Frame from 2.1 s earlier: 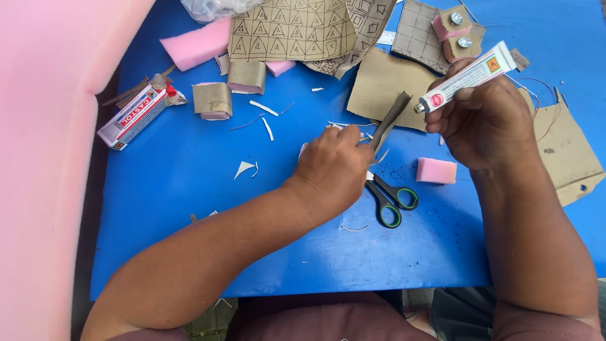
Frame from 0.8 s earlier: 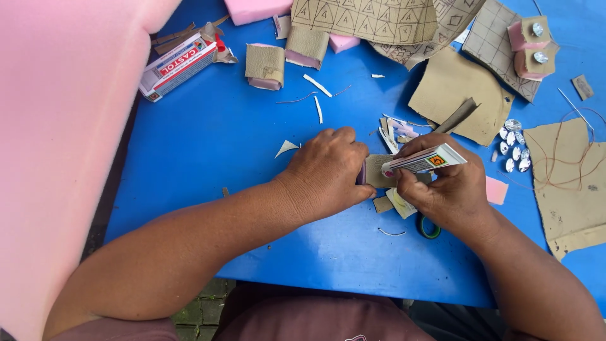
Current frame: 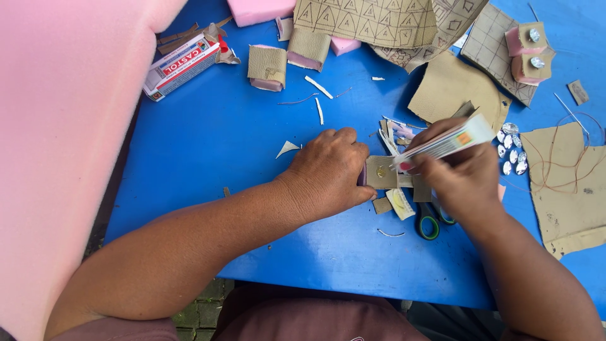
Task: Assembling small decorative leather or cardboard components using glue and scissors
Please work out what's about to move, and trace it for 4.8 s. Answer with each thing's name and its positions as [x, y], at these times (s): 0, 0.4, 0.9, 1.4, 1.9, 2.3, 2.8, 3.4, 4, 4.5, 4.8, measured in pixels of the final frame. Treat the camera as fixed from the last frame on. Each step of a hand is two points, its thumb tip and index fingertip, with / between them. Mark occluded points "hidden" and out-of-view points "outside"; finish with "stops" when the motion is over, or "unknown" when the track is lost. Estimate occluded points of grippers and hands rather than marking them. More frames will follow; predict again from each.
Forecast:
Castol glue tube: [443, 145] [437, 134] [434, 129] [417, 142] [535, 143] [428, 171] [425, 158] stops
leather-covered pink foam block: [380, 172] [379, 171] [377, 170] [381, 172] [374, 165] [399, 196] [404, 224] [402, 225] [429, 276] [442, 285] [465, 245]
left hand: [371, 190]/[355, 161] [373, 197]/[359, 163] [373, 195]/[358, 159] [372, 192]/[360, 157] [368, 188]/[358, 151] [383, 222]/[377, 174] [390, 258]/[376, 207] [394, 269]/[375, 208] [420, 303]/[419, 239] [426, 308]/[439, 246] [449, 275]/[460, 210]
right hand: [415, 157]/[422, 141] [440, 133]/[425, 106] [431, 133]/[431, 106] [424, 138]/[411, 114] [548, 148]/[502, 97] [425, 179]/[420, 130] [455, 257]/[427, 167] [416, 267]/[406, 199] [401, 213]/[402, 206] [421, 222]/[429, 197] [442, 186]/[437, 166]

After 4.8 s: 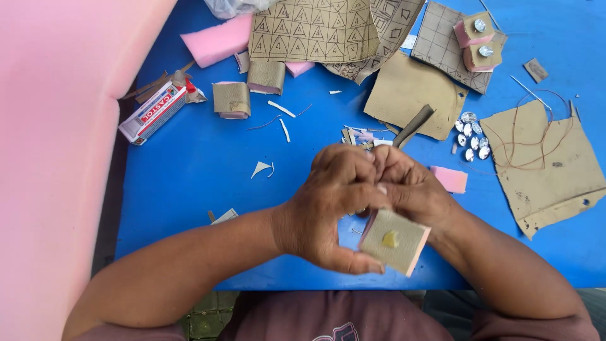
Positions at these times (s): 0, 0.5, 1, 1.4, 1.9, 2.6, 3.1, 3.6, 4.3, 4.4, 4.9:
Castol glue tube: [380, 162] [380, 162] [384, 160] [398, 141] [391, 115] stops
leather-covered pink foam block: [394, 242] [450, 165] [344, 146] [343, 159] [344, 159] [352, 159] [358, 171] [368, 181] [368, 188] [365, 184] [352, 166]
long folded leather strip: [413, 127] [413, 127] [413, 127] [383, 166] [422, 138] stops
left hand: [384, 269]/[388, 213] [426, 201]/[437, 130] [336, 168]/[332, 131] [338, 180]/[333, 144] [339, 181]/[338, 142] [345, 182]/[340, 139] [340, 171]/[349, 146] [344, 188]/[356, 158] [345, 190]/[355, 167] [345, 187]/[353, 165] [338, 172]/[343, 152]
right hand: [379, 191]/[378, 173] [425, 151]/[423, 123] [395, 167]/[387, 150] [391, 157]/[395, 141] [466, 119]/[413, 156] [380, 167]/[379, 131] [366, 198]/[361, 156] [372, 215]/[383, 157] [374, 221]/[382, 166] [373, 216]/[377, 164] [398, 179]/[390, 154]

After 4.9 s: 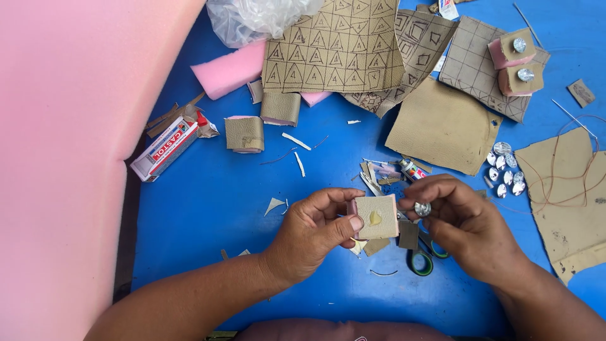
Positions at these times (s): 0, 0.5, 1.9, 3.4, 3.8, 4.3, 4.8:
silver rhinestone button: [422, 208] [423, 200] [394, 225] [386, 225] stops
left hand: [360, 224]/[365, 198] [360, 222]/[365, 198] [370, 230]/[373, 197] [370, 231]/[373, 200] [370, 232]/[374, 201] [366, 226]/[371, 197] [365, 224]/[374, 198]
right hand: [425, 227]/[417, 202] [435, 206]/[422, 188] [405, 226]/[401, 217] [399, 227]/[397, 221] [392, 231]/[390, 216] [411, 228]/[411, 207] [384, 248]/[387, 223]

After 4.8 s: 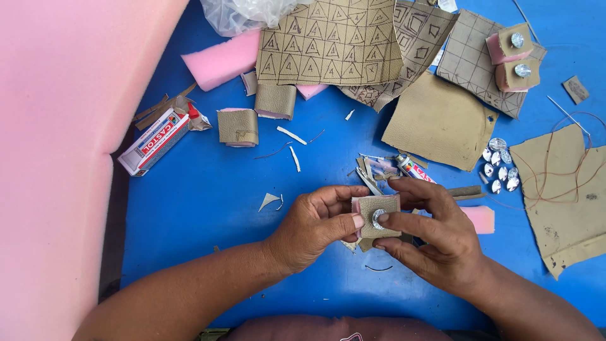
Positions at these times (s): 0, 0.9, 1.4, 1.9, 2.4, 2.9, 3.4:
leather-covered pink foam block: [378, 217] [378, 219] [378, 219] [379, 220] [379, 220] [380, 219] [391, 213]
silver rhinestone button: [380, 219] [381, 223] [381, 222] [383, 224] [381, 223] [384, 221] [396, 215]
left hand: [361, 219]/[370, 193] [365, 226]/[371, 196] [364, 226]/[370, 195] [366, 227]/[372, 196] [365, 227]/[372, 195] [363, 224]/[371, 195] [356, 213]/[363, 181]
right hand: [380, 244]/[384, 219] [388, 232]/[387, 221] [387, 233]/[389, 221] [388, 231]/[387, 225] [389, 231]/[386, 223] [394, 250]/[408, 202] [398, 236]/[416, 189]

